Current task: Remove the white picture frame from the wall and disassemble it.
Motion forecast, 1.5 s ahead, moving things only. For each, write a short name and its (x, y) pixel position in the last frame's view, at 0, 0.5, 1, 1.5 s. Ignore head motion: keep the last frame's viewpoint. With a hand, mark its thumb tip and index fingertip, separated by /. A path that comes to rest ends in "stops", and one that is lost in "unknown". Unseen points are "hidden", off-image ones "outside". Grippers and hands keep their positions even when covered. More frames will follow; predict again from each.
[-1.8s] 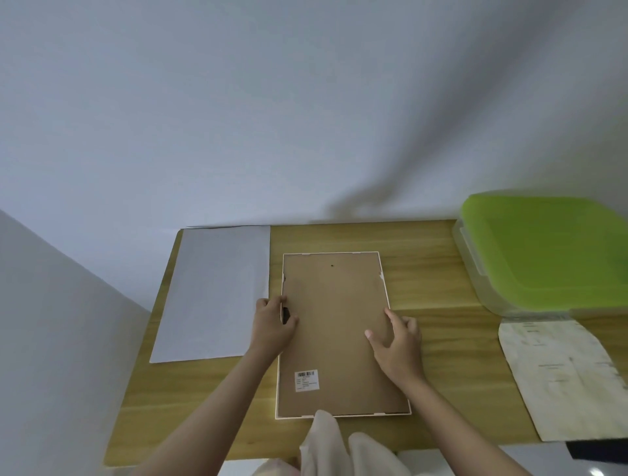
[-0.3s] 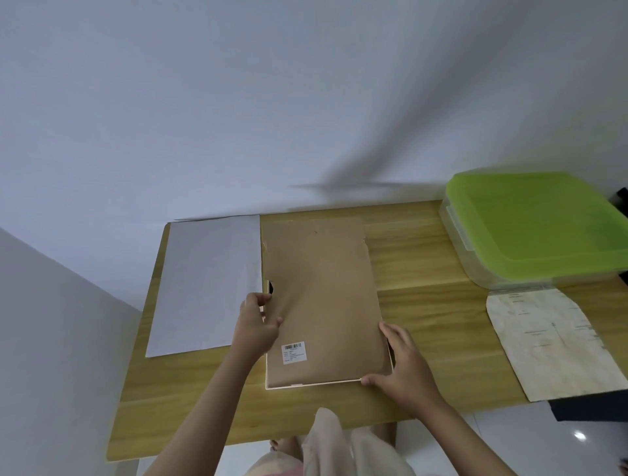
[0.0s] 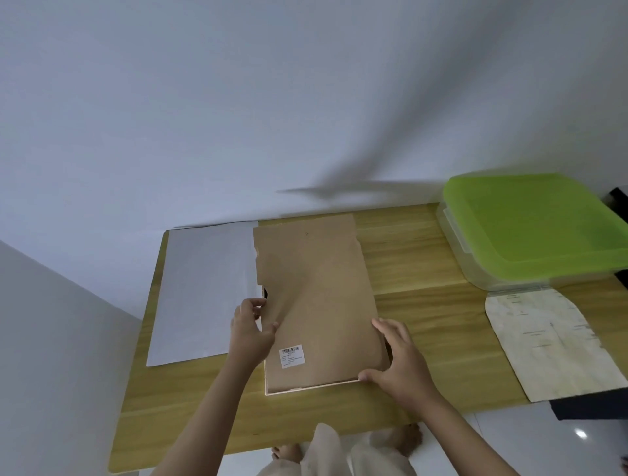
large brown backing board: (317, 302) (379, 287) (436, 295) (427, 292)
left hand: (276, 323)/(264, 303) (336, 306)/(320, 282) (408, 336)/(382, 306) (428, 347)/(395, 316)
right hand: (356, 374)/(372, 317) (421, 351)/(434, 298) (487, 359)/(488, 314) (470, 353)/(473, 316)

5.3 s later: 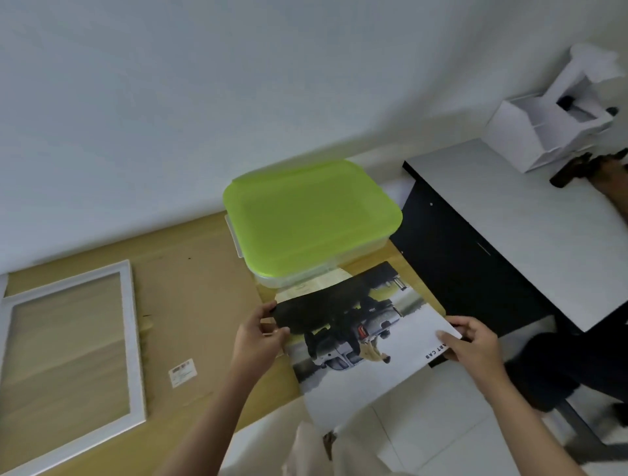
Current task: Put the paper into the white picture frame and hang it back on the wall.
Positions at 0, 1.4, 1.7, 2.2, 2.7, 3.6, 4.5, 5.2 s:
car poster: (361, 341) (367, 304) stops
white "Document Frame A4" paper: (3, 285) (3, 285) (3, 285) (3, 285) outside outside (35, 378) (46, 369)
left hand: (286, 330)/(278, 304) (215, 330)/(207, 311) (25, 392)/(14, 373) outside outside outside outside outside
right hand: (438, 335)/(444, 322) (324, 318)/(323, 308) (157, 342)/(156, 331) outside outside outside (111, 305)/(124, 277) (107, 301)/(122, 277)

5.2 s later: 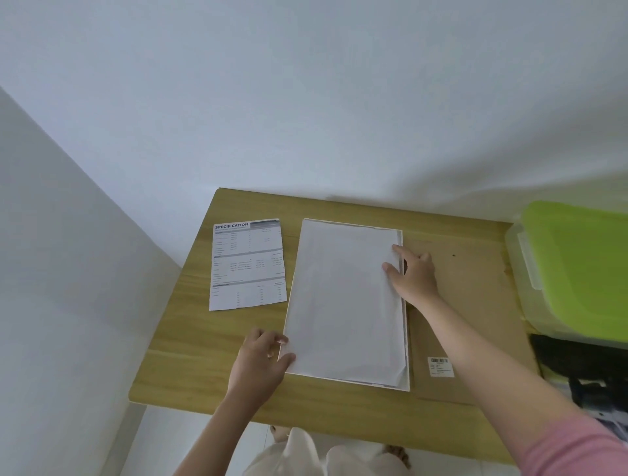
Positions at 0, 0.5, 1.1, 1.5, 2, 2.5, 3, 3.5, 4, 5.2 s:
large brown backing board: (469, 314) (469, 314) (469, 314) (465, 316) (436, 308) (339, 300) (342, 299) (343, 297) stops
left hand: (293, 354)/(288, 342) (379, 375)/(371, 357) (444, 402)/(417, 380) (442, 394)/(430, 375) (397, 398)/(391, 374) (287, 385)/(280, 364) (286, 366)/(281, 355) (284, 336)/(284, 309) (284, 332)/(285, 302) (295, 311)/(291, 284)
right hand: (385, 262)/(394, 245) (472, 337)/(473, 317) (519, 380)/(526, 354) (534, 373)/(542, 343) (503, 372)/(519, 335) (388, 350)/(402, 314) (384, 355)/(400, 319) (384, 354)/(399, 316) (386, 352)/(400, 314) (395, 347)/(403, 315)

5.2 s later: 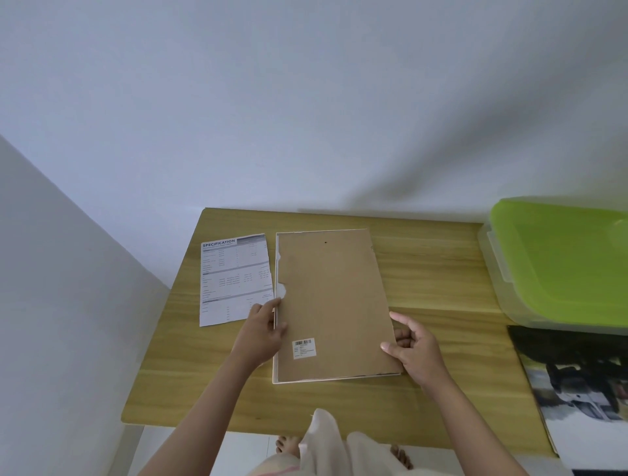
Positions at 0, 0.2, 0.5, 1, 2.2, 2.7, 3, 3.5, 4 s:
large brown backing board: (333, 302) (331, 303) (330, 303) (327, 302) (344, 311) (363, 251) (369, 213) hidden hidden
large white picture frame: (331, 304) (331, 304) (331, 304) (327, 303) (344, 311) (363, 251) (358, 213) (376, 219) (408, 195)
white "Document Frame A4" paper: hidden hidden hidden hidden hidden hidden hidden (380, 217) (412, 193)
left hand: (285, 320)/(279, 295) (286, 325)/(278, 296) (284, 325)/(278, 296) (289, 333)/(279, 296) (301, 354)/(293, 309) (318, 292)/(319, 249) (339, 272)/(343, 232) (399, 288)/(390, 243) (302, 232)/(322, 199)
right hand: (382, 348)/(387, 316) (380, 345)/(385, 314) (377, 348)/(384, 314) (373, 348)/(379, 311) (360, 276)/(376, 250) (394, 227)/(405, 200) (350, 191)/(369, 124) (425, 202)/(454, 152) (517, 189)/(545, 139)

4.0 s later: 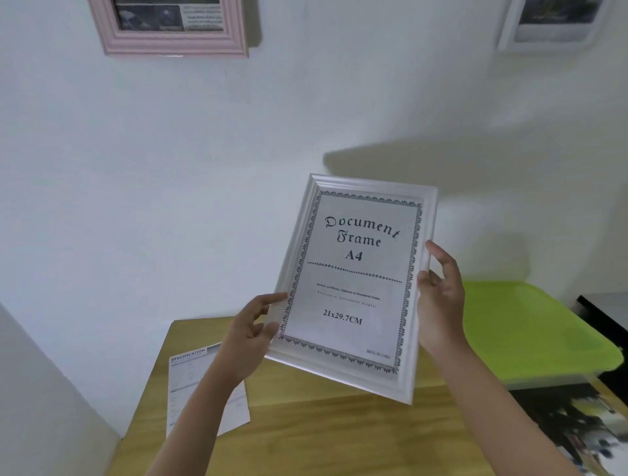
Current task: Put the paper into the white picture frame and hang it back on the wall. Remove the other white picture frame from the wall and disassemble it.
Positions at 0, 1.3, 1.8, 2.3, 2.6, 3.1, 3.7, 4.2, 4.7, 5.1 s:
large white picture frame: (351, 285) (376, 75) stops
white "Document Frame A4" paper: (351, 283) (377, 73) stops
small white picture frame: (554, 22) (554, 22) (554, 22) (554, 22) (554, 22) (554, 22) outside outside (414, 240) (340, 367)
left hand: (275, 325)/(289, 295) (321, 149)/(330, 103) (314, 153)/(324, 110) (308, 158)/(317, 113) (324, 169)/(312, 122) (496, 61)/(471, 20) (519, 29)/outside (496, 60)/(517, 2) (339, 273)/(337, 255) (350, 317)/(354, 298)
right hand: (421, 272)/(424, 241) (439, 60)/(453, 13) (438, 63)/(449, 28) (431, 74)/(447, 39) (437, 86)/(453, 50) (612, 12)/outside (591, 21)/outside (599, 39)/outside (436, 260)/(443, 236) (357, 394)/(355, 358)

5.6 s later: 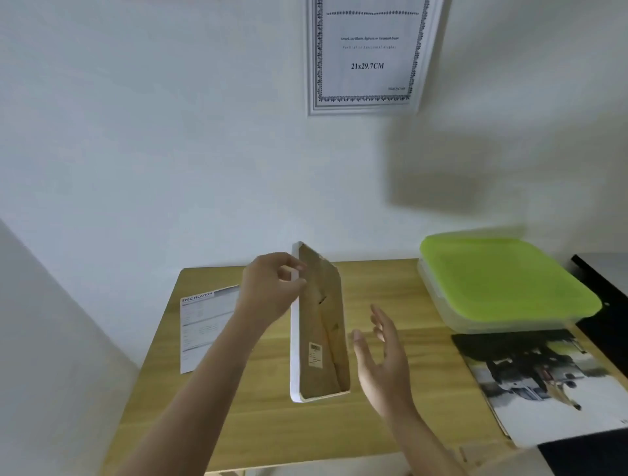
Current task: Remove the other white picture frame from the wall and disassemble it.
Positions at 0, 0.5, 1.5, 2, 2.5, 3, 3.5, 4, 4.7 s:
small white picture frame: (316, 324) (328, 348) (321, 370) (321, 370) (321, 365) (318, 368) (302, 366) (296, 374) (296, 374)
small brown backing board with stand: (323, 324) (328, 348) (320, 370) (320, 369) (321, 364) (317, 360) (302, 360) (315, 333) (396, 345)
left hand: (301, 281)/(307, 271) (298, 349)/(293, 320) (301, 402)/(283, 360) (312, 433)/(281, 358) (314, 427)/(280, 354) (316, 424)/(277, 354) (294, 427)/(260, 349) (294, 384)/(275, 324) (386, 389)/(360, 350)
right hand: (353, 330)/(368, 303) (348, 363)/(363, 340) (340, 370)/(352, 351) (327, 339)/(344, 319) (328, 331)/(345, 313) (338, 346)/(342, 318) (332, 374)/(335, 352) (347, 353)/(351, 329) (430, 365)/(429, 347)

